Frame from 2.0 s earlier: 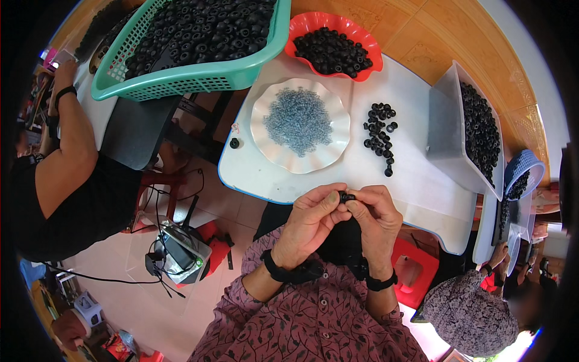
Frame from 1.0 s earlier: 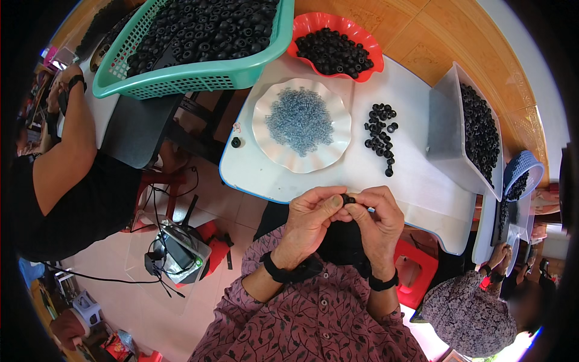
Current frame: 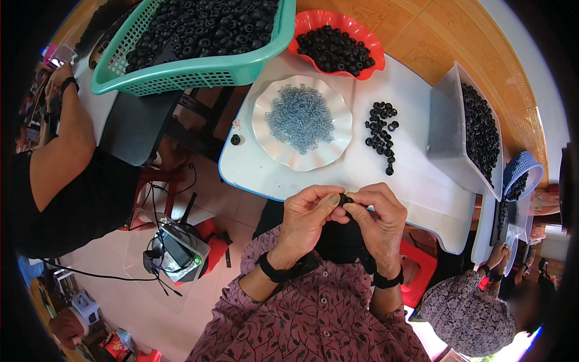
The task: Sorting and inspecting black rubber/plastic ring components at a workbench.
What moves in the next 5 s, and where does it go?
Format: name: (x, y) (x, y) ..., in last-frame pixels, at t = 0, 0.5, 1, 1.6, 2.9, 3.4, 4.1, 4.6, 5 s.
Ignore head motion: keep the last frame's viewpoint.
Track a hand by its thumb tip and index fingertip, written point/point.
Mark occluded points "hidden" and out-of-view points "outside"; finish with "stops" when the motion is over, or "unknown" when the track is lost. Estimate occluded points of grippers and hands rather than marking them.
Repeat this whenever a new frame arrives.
left hand: (332, 196)/(340, 189) (333, 198)/(340, 187) (342, 205)/(345, 193) (344, 207)/(348, 194) (339, 197)/(351, 190) (332, 186)/(342, 184) (329, 181)/(336, 175) stops
right hand: (352, 204)/(353, 196) (351, 203)/(352, 198) (348, 208)/(348, 203) (351, 200)/(358, 183) (365, 189)/(352, 175) (343, 202)/(343, 185) (381, 78)/(383, 70) (397, 158)/(397, 147) (382, 160)/(378, 149)

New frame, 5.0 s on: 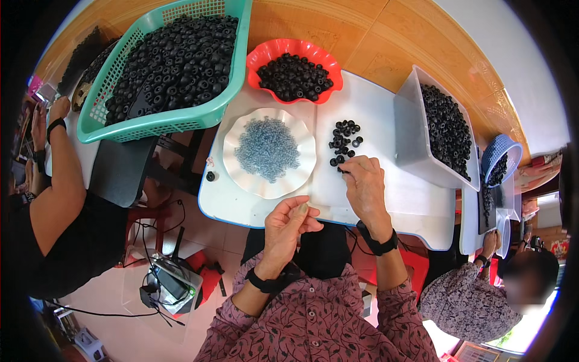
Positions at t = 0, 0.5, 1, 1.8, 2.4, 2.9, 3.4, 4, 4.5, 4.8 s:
left hand: (303, 206)/(309, 199) (303, 206)/(309, 199) (304, 206)/(310, 199) (305, 207)/(311, 200) (316, 207)/(316, 195) (307, 205)/(311, 197) (302, 206)/(308, 199) stops
right hand: (351, 176)/(345, 166) (345, 181)/(340, 171) (337, 182)/(336, 177) (340, 191)/(344, 183) (330, 202)/(329, 193) (318, 209)/(315, 201) (303, 171)/(306, 168) (297, 166)/(299, 164) (314, 175)/(317, 171) (319, 179)/(322, 178)

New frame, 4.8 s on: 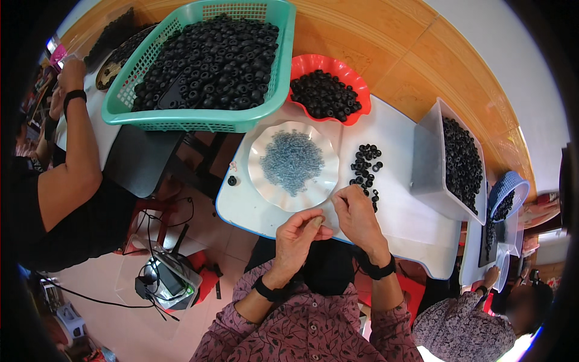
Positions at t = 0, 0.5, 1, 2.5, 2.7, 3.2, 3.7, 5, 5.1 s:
black plastic ring: hidden hidden hidden (346, 239) (347, 240) (346, 242) (341, 243) (332, 235) (331, 234)
left hand: (317, 220)/(322, 212) (321, 225)/(326, 217) (325, 226)/(330, 223) (335, 235)/(349, 227) (337, 235)/(351, 227) (339, 239)/(346, 231) (335, 242)/(341, 238) (325, 232)/(334, 227) (324, 231)/(334, 227)
right hand: (337, 198)/(340, 197) (333, 225)/(335, 224) (336, 232)/(337, 230) (358, 244)/(360, 239) (360, 244)/(360, 239) (354, 244)/(355, 240) (346, 243)/(347, 240) (354, 235)/(341, 228) (359, 233)/(343, 224)

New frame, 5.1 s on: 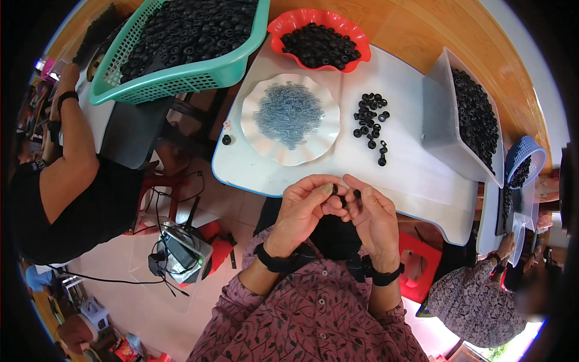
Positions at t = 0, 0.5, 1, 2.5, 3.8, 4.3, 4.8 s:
black plastic ring: (334, 188) (334, 188) (350, 194) (342, 191) stops
left hand: (327, 186)/(338, 181) (325, 185)/(337, 178) (342, 192)/(349, 185) (332, 192)/(347, 181) (332, 195)/(343, 181) (335, 195)/(345, 182) (336, 198)/(345, 184)
right hand: (367, 188)/(349, 178) (360, 198)/(360, 178) (356, 197)/(355, 183) (355, 194)/(356, 186) (354, 199)/(356, 190) stops

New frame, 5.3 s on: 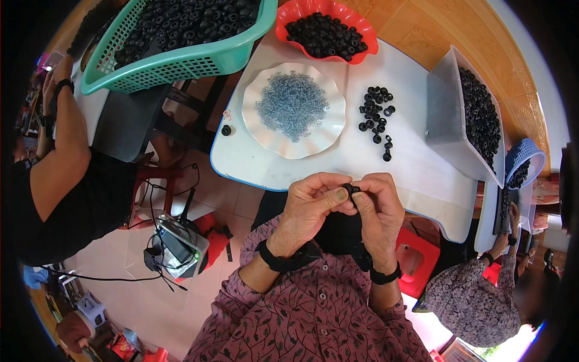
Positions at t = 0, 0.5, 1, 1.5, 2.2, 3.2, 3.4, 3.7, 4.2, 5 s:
black plastic ring: (348, 189) (347, 189) (353, 195) (356, 197) (359, 198) (358, 195) (355, 194) (350, 192) (355, 194) (350, 189)
small black plastic insert: (356, 189) (355, 189) (361, 195) (361, 198) (366, 199) hidden hidden hidden hidden hidden
left hand: (341, 192)/(347, 179) (341, 192)/(347, 179) (343, 193)/(350, 184) (347, 198)/(354, 187) (350, 194)/(357, 188) (356, 203)/(355, 191) (356, 203)/(357, 192) (345, 192)/(353, 184) (347, 196)/(358, 182) (343, 195)/(353, 180)
right hand: (356, 192)/(359, 186) (356, 191)/(358, 186) (359, 199)/(364, 191) (360, 202)/(367, 194) (366, 205)/(372, 198) (359, 207)/(362, 199) (360, 207)/(362, 199) (372, 201)/(376, 187) (335, 204)/(358, 177) (334, 194)/(348, 175)

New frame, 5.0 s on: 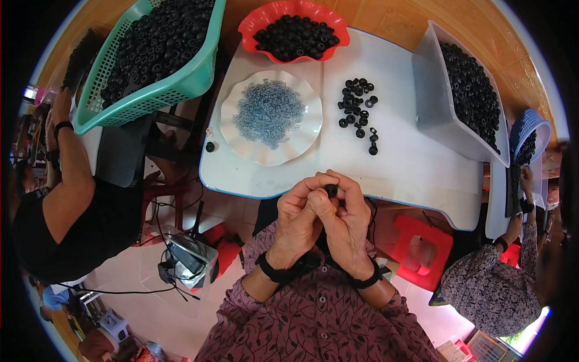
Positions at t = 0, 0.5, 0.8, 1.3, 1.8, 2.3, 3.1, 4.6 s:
black plastic ring: (331, 190) (334, 191) (331, 190) (326, 185) (338, 195) (351, 206) (358, 227) hidden
left hand: (322, 197)/(333, 180) (326, 194)/(334, 182) (324, 190)/(332, 180) (312, 185)/(331, 177) (323, 193)/(332, 181) (351, 217)/(351, 195) (362, 239)/(361, 218) (320, 115)/(331, 113)
right hand: (313, 197)/(330, 175) (314, 193)/(329, 173) (312, 193)/(332, 170) (302, 205)/(342, 166) (336, 194)/(335, 171) (368, 201)/(342, 177) (383, 224)/(359, 201) (385, 244)/(371, 236)

